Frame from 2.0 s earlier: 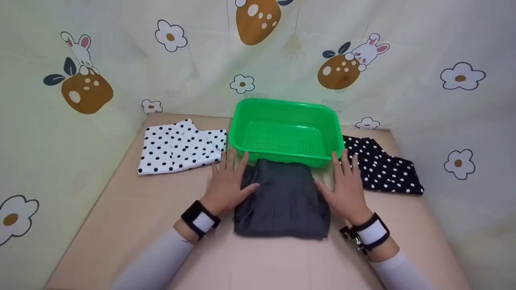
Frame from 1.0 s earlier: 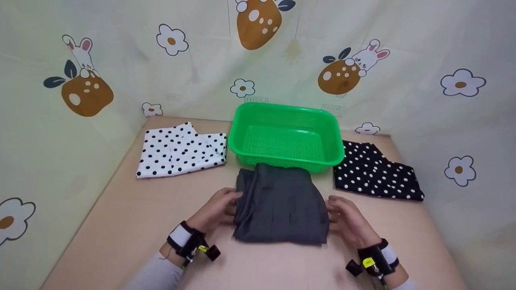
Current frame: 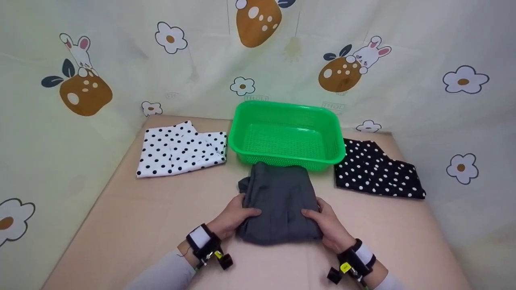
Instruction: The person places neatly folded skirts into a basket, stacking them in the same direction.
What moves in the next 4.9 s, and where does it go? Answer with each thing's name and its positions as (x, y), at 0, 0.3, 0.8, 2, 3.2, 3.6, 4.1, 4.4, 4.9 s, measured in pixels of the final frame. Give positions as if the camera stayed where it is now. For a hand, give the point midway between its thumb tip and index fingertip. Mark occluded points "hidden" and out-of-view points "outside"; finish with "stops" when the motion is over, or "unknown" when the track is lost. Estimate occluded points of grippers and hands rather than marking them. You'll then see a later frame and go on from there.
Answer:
dark gray folded skirt: (280, 205) (280, 205) (286, 194) (290, 123) (285, 122) (281, 133) stops
left hand: (256, 206) (257, 205) (263, 190) (262, 124) (253, 123) (242, 117) (250, 118) (258, 121) (288, 139)
right hand: (299, 205) (298, 207) (308, 195) (311, 130) (309, 127) (322, 123) (313, 128) (318, 127) (371, 128)

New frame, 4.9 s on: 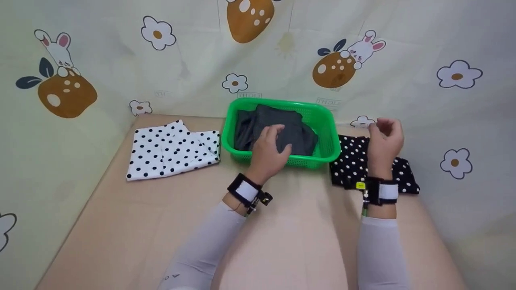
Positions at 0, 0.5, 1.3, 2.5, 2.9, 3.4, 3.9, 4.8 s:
black skirt with white polka dots: (371, 168) (371, 168) (369, 167) (365, 185) (367, 204) (327, 209) (285, 207) (284, 206)
left hand: (284, 137) (316, 166) (340, 192) (330, 203) (322, 224) (285, 237) (244, 240) (242, 222)
right hand: (367, 125) (402, 172) (408, 180) (400, 210) (402, 231) (364, 236) (324, 230) (321, 221)

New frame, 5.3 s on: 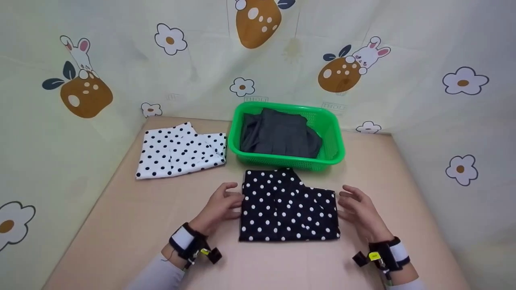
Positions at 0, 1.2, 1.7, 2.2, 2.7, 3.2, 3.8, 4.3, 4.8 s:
black skirt with white polka dots: (288, 208) (288, 209) (288, 209) (287, 207) (286, 199) (287, 176) (294, 134) (291, 126) (291, 127)
left hand: (237, 192) (257, 208) (256, 208) (254, 206) (247, 194) (246, 174) (250, 132) (252, 124) (251, 129)
right hand: (340, 195) (316, 210) (317, 211) (317, 207) (322, 201) (326, 179) (330, 139) (326, 133) (324, 138)

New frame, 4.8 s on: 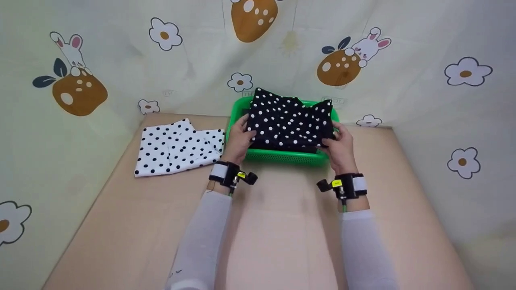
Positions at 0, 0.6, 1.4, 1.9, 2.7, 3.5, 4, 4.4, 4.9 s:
black skirt with white polka dots: (289, 122) (287, 123) (282, 131) stops
white skirt with black polka dots: (177, 149) (177, 149) (177, 149) (177, 149) (177, 149) (177, 149) (185, 152) (186, 166) (184, 178)
left hand: (250, 124) (250, 124) (237, 115) (240, 116) (244, 118) (147, 153) (149, 170) (147, 184) (147, 201)
right hand: (323, 133) (320, 132) (344, 126) (338, 127) (301, 130) (226, 169) (230, 170) (222, 173) (218, 184)

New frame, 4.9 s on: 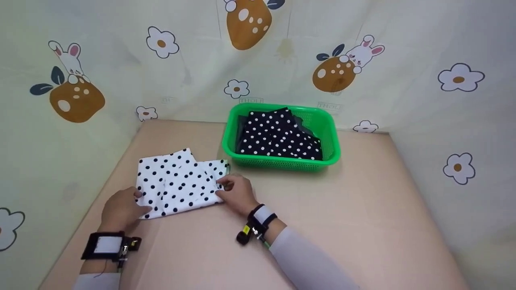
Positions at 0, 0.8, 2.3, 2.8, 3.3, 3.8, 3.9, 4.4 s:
white skirt with black polka dots: (180, 184) (215, 202) (280, 205) stops
left hand: (142, 207) (179, 223) (240, 203) (232, 195) (232, 195) (247, 205) stops
right hand: (214, 190) (249, 217) (330, 195) (330, 199) (322, 203) (311, 208) (308, 210) (307, 212)

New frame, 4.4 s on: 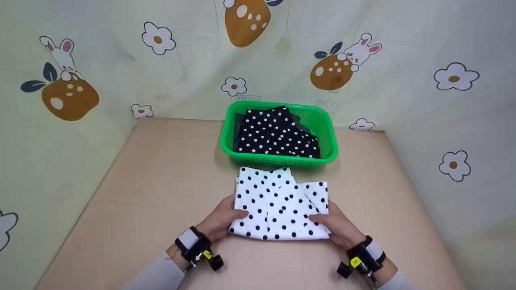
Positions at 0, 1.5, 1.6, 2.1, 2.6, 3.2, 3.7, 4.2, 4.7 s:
white skirt with black polka dots: (280, 206) (276, 194) (277, 189) (275, 155) (278, 125) (281, 126) (281, 126) (280, 125) (276, 133)
left hand: (247, 207) (238, 193) (237, 188) (234, 159) (239, 125) (245, 128) stops
right hand: (306, 210) (314, 204) (315, 200) (314, 160) (312, 136) stops

